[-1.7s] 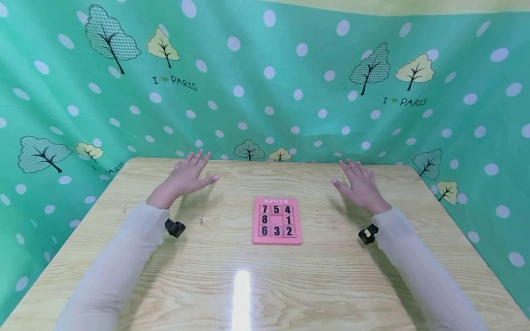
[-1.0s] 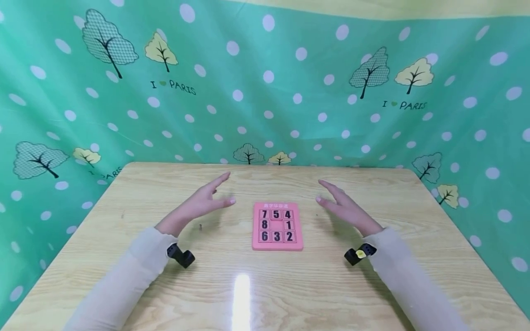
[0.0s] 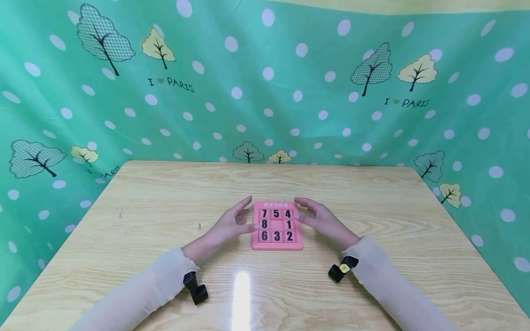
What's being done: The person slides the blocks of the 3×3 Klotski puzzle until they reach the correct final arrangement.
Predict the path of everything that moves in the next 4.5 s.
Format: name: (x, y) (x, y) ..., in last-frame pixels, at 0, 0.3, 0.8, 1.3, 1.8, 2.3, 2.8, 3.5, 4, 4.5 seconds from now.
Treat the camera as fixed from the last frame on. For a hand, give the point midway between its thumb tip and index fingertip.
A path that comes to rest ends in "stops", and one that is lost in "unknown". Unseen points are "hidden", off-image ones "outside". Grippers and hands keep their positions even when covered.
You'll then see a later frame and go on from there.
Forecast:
left hand: (251, 212) (252, 216) (255, 221) (254, 225) stops
right hand: (293, 208) (287, 210) (284, 210) (280, 213) (277, 213) (277, 213) (277, 214) (276, 219) (277, 220) (277, 223)

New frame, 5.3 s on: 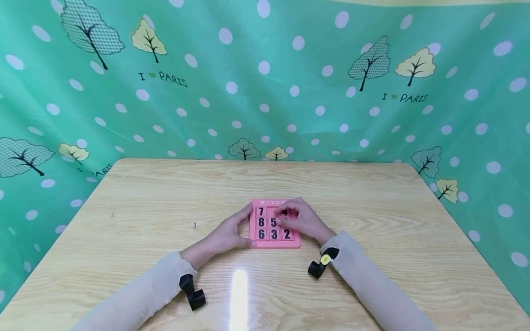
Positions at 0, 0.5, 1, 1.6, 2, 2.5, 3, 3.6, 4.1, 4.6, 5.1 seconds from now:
right hand: (273, 217) (267, 209) (259, 209) (256, 209) (254, 210) (252, 209) (252, 210) (251, 210) (252, 210) (254, 210) (257, 211)

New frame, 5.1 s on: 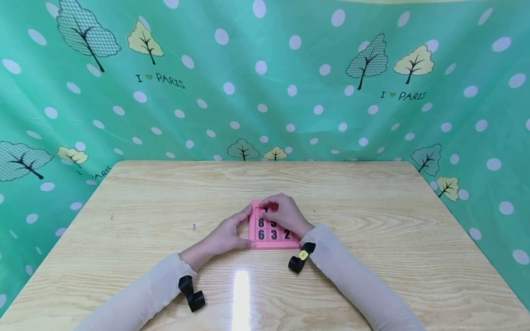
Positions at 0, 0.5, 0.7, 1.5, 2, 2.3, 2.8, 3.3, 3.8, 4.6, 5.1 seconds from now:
pink number 8 tile: (261, 222) (261, 222) (261, 222) (261, 222) (261, 222) (261, 222) (261, 222) (261, 220) (261, 215) stops
right hand: (256, 211) (259, 212) (262, 212) (263, 211) (262, 220) (261, 222) (261, 223) (261, 221) (261, 216) (261, 212) (261, 211)

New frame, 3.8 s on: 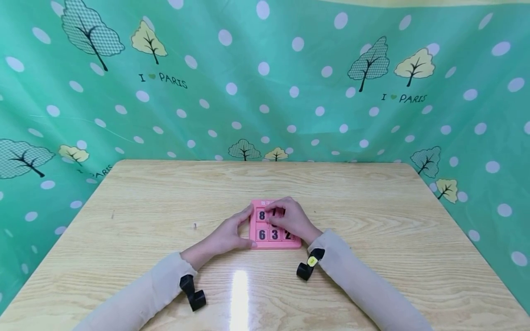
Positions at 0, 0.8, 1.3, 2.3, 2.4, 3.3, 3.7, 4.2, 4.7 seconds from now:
right hand: (262, 216) (262, 212) (262, 212) (266, 228) (265, 230) (265, 237) (264, 236) (262, 233) (262, 228)

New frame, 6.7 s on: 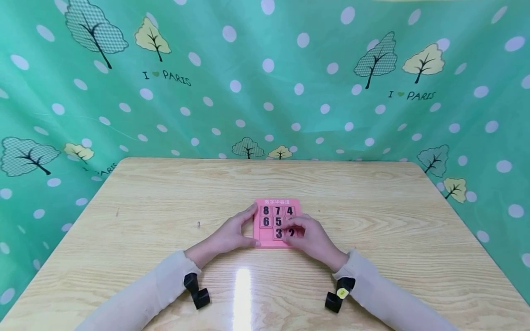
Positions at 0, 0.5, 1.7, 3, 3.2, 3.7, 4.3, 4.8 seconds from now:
pink number 3 tile: (279, 234) (279, 233) (275, 234) (266, 234) stops
right hand: (279, 235) (282, 235) (278, 237) (268, 236) (270, 236) (287, 234) (291, 235) (291, 236)

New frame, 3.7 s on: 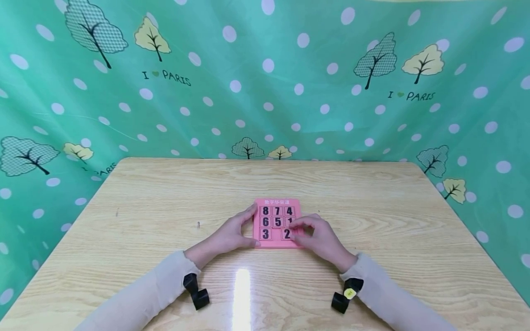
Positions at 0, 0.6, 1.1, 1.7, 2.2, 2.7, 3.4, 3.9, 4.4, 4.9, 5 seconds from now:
right hand: (287, 234) (291, 235) (291, 236) (286, 236) (283, 235) (282, 236) (291, 224) stops

